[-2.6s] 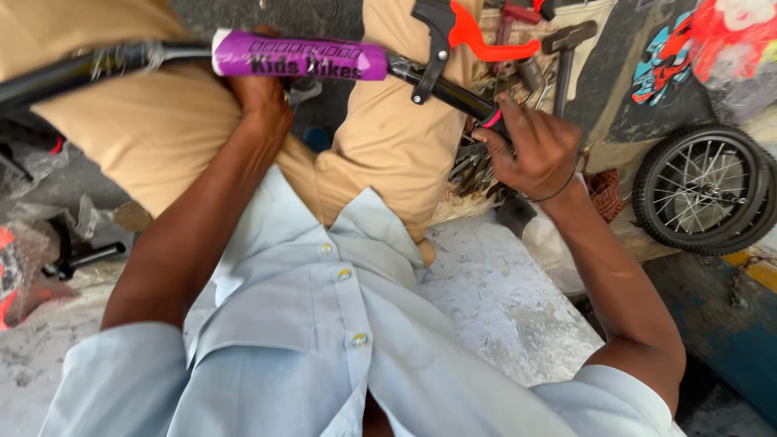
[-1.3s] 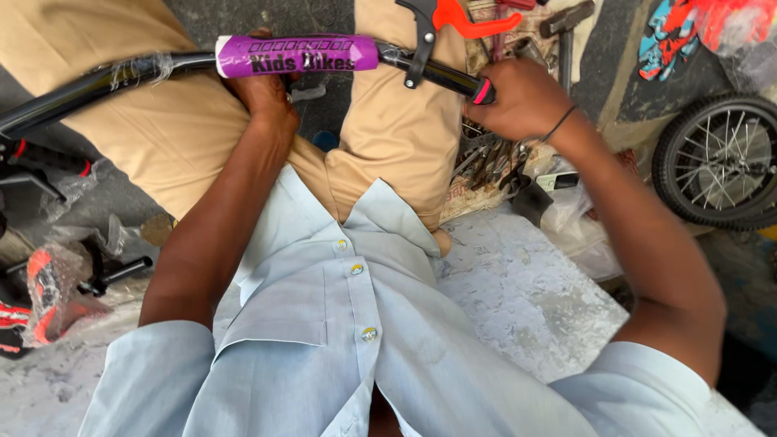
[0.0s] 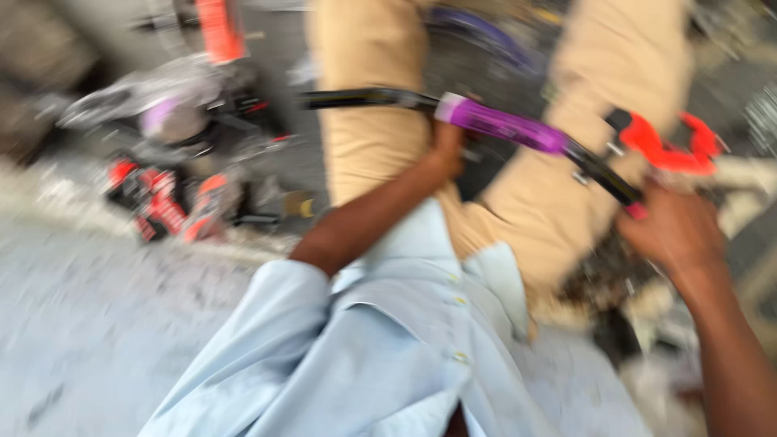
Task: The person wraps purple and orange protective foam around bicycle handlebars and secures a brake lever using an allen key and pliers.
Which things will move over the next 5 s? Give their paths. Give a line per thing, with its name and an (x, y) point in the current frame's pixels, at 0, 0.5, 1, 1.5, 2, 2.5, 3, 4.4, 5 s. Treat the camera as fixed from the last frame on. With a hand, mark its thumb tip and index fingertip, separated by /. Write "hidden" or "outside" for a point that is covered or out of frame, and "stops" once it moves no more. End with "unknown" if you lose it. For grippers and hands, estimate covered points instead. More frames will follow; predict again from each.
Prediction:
black handlebar with orange brake lever: (474, 121) (483, 123) (496, 125) (495, 127) (496, 126) (497, 125) (495, 126) (459, 109) (481, 108)
black grip with pink ends: (639, 214) (639, 216) (649, 209) (648, 207) (650, 206) (651, 206) (642, 209) outside hidden
purple Kids Bikes pad cover: (501, 124) (512, 132) (525, 131) (525, 131) (526, 130) (527, 129) (519, 130) (489, 113) (510, 110)
left hand: (468, 104)/(469, 113) (482, 105)/(481, 116) (478, 113)/(481, 124) (478, 116)/(480, 126) (480, 115)/(482, 127) (479, 115)/(483, 127) (476, 118)/(479, 128) (436, 85)/(452, 98) (464, 121)/(464, 122)
right hand: (621, 213)/(640, 198) (622, 213)/(642, 213) (639, 210)/(663, 213) (634, 205)/(656, 208) (634, 206)/(659, 206) (636, 206)/(659, 205) (631, 199)/(648, 192) (766, 255)/outside (698, 136)/(713, 138)

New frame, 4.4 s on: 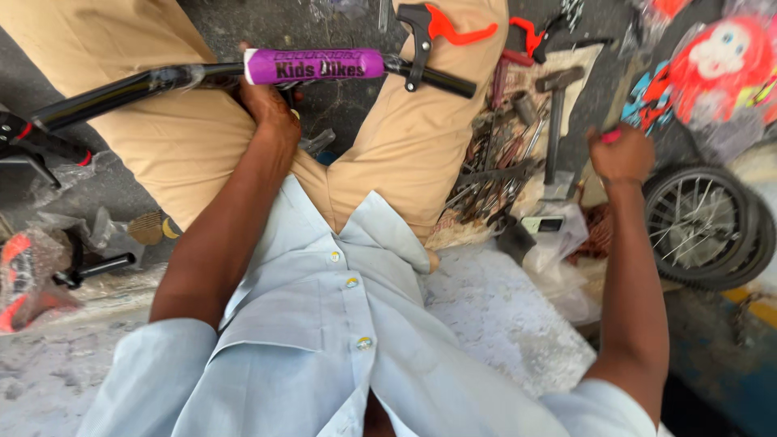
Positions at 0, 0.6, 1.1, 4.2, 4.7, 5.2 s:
black handlebar with orange brake lever: (279, 69) (303, 62) (286, 53) (277, 73) (263, 68) (263, 68)
purple Kids Bikes pad cover: (314, 66) (335, 57) (317, 45) (296, 76) (282, 70) (282, 70)
orange Kids Bikes pad cover: hidden hidden hidden outside (60, 116) (120, 121)
handlebar with black brake lever and red-ringed grip: (36, 140) (36, 140) (36, 140) outside (72, 134) (125, 131)
left hand: (239, 48)/(267, 59) (287, 84)/(290, 84) (283, 49)/(278, 34) outside outside (37, 87)/(68, 96)
right hand: (583, 133)/(598, 134) (509, 40)/(521, 40) (422, 67)/(444, 39) (319, 116)/(317, 71) (130, 202)/(108, 153) (131, 181)/(114, 145)

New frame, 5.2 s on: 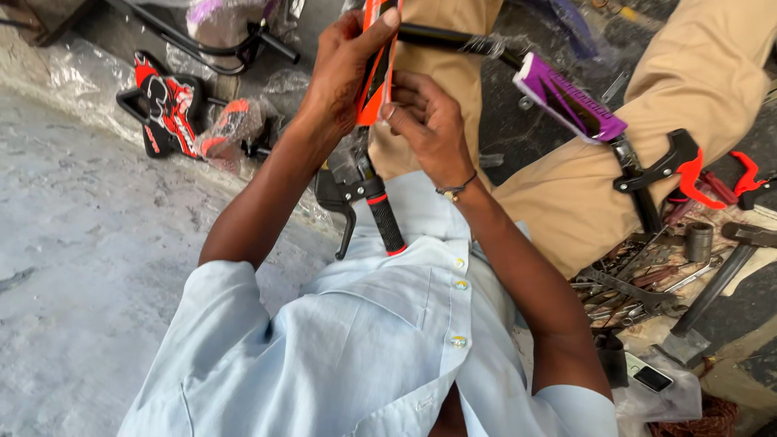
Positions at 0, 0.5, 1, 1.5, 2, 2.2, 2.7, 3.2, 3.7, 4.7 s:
orange Kids Bikes pad cover: (378, 58) (383, 60) (381, 69) (370, 56) (388, 46) (388, 45) (394, 50) (400, 52) (405, 55) (393, 70)
handlebar with black brake lever and red-ringed grip: (371, 67) (373, 70) (386, 76) (387, 64) (384, 52) (385, 50) (386, 53) (389, 53) (388, 51) (369, 63)
left hand: (392, 12)/(390, 27) (398, 14)/(396, 22) (404, 22)/(397, 38) outside/(391, 1) outside/(396, 21) outside/(401, 18) (396, 0)/(404, 25) outside/(410, 23) outside/(414, 20) (376, 62)/(376, 25)
right hand: (388, 108)/(391, 77) (391, 102)/(391, 89) (394, 99)/(392, 91) (380, 93)/(377, 82) (412, 50)/(408, 49) (416, 24)/(410, 29) (430, 0)/(421, 17) (420, 42)/(415, 55) (415, 68)/(406, 74) (402, 89)/(403, 90)

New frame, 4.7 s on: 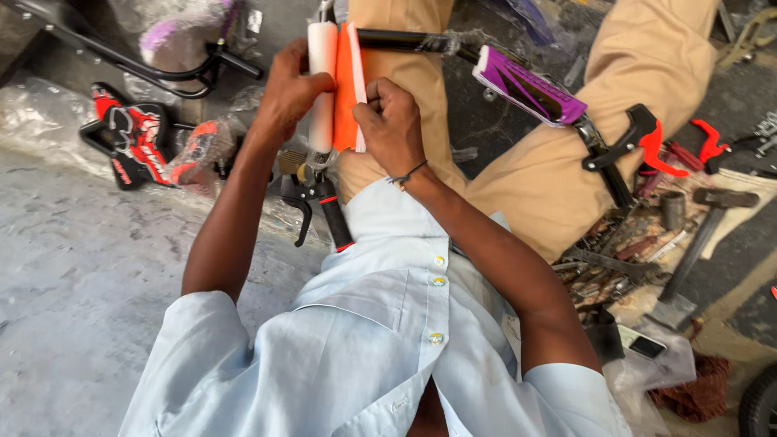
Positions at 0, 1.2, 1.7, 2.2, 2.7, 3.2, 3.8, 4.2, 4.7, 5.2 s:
black handlebar with orange brake lever: (516, 80) (516, 80) (485, 69) (482, 67) (483, 72) (485, 68) (485, 67) (488, 68) (498, 69) (492, 76)
purple Kids Bikes pad cover: (529, 89) (529, 89) (491, 72) (485, 67) (483, 73) (485, 70) (484, 70) (489, 77) (497, 80) (493, 88)
orange Kids Bikes pad cover: (348, 87) (547, 48) hidden hidden hidden hidden hidden hidden hidden hidden
handlebar with black brake lever and red-ringed grip: (322, 85) (287, 71) stops
left hand: (331, 82)/(326, 45) (432, 105)/(429, 104) (487, 80)/(487, 71) (495, 81)/(491, 98) (467, 81)/(477, 90) (464, 83)/(471, 93) (481, 87)/(483, 105) (493, 91)/(499, 105) (506, 101)/(506, 115) (513, 109)/(518, 121)
right hand: (359, 106)/(360, 107) (614, 69)/(649, 52) (514, 98)/(515, 78) (507, 99)/(511, 92) (493, 88)/(503, 79) (494, 74)/(509, 62) (494, 75)/(513, 58) (497, 79)/(514, 61) (503, 70)/(516, 62) (502, 70)/(513, 62)

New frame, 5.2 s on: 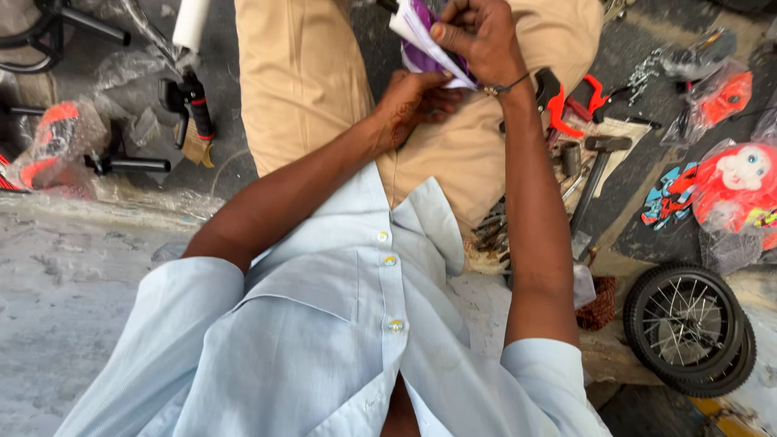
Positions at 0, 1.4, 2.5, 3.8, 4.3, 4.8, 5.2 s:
black handlebar with orange brake lever: (427, 32) (419, 14) (419, 14) (435, 33) (443, 32) (421, 3) (446, 30)
orange Kids Bikes pad cover: hidden (496, 45) (492, 122) (609, 132) (566, 119) (484, 49) (576, 58)
left hand: (446, 70)/(452, 83) (382, 96)/(392, 32) (448, 126)/(452, 104) (435, 35)/(425, 25) (429, 28)/(424, 19) (391, 54)/(416, 34) (423, 37)/(424, 26)
right hand: (434, 26)/(445, 17) outside (511, 140)/(533, 103) (650, 161)/(655, 158) (611, 134)/(621, 137) (530, 61)/(552, 32) (619, 84)/(630, 86)

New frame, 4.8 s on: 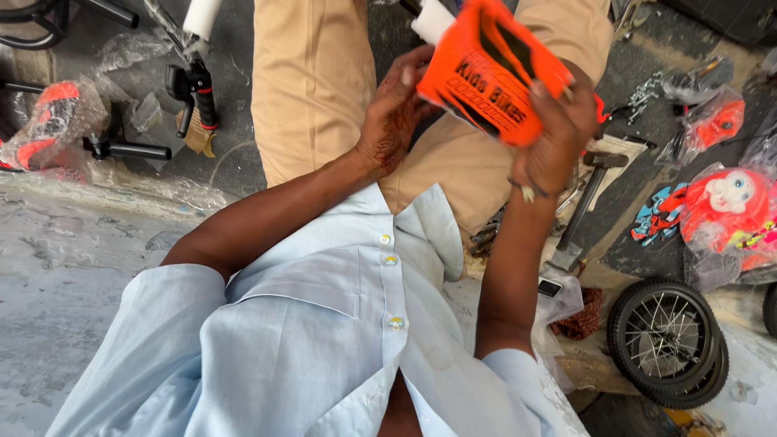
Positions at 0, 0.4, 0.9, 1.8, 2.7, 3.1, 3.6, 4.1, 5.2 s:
black handlebar with orange brake lever: (439, 27) (458, 53) (450, 43) (457, 64) (450, 62) (452, 59) (457, 55) (464, 53) (439, 54)
orange Kids Bikes pad cover: (494, 73) (579, 88) (525, 97) (468, 50) (449, 58) (451, 55) (453, 49) (464, 53) (452, 61)
left hand: (406, 71)/(429, 54) (435, 57)/(435, 46) (452, 108)/(456, 82) (436, 58)/(433, 66) (437, 65)/(440, 65) (440, 69)/(447, 80) (451, 71)/(452, 94) (465, 45)/(455, 75) (405, 17)/(438, 56)
right hand: (536, 87)/(558, 62) (618, 115)/(628, 117) (560, 127)/(579, 105) (506, 28)/(510, 25) (464, 48)/(476, 42) (457, 71)/(474, 44) (464, 68)/(473, 42) (471, 85)/(495, 44) (461, 97)/(476, 81)

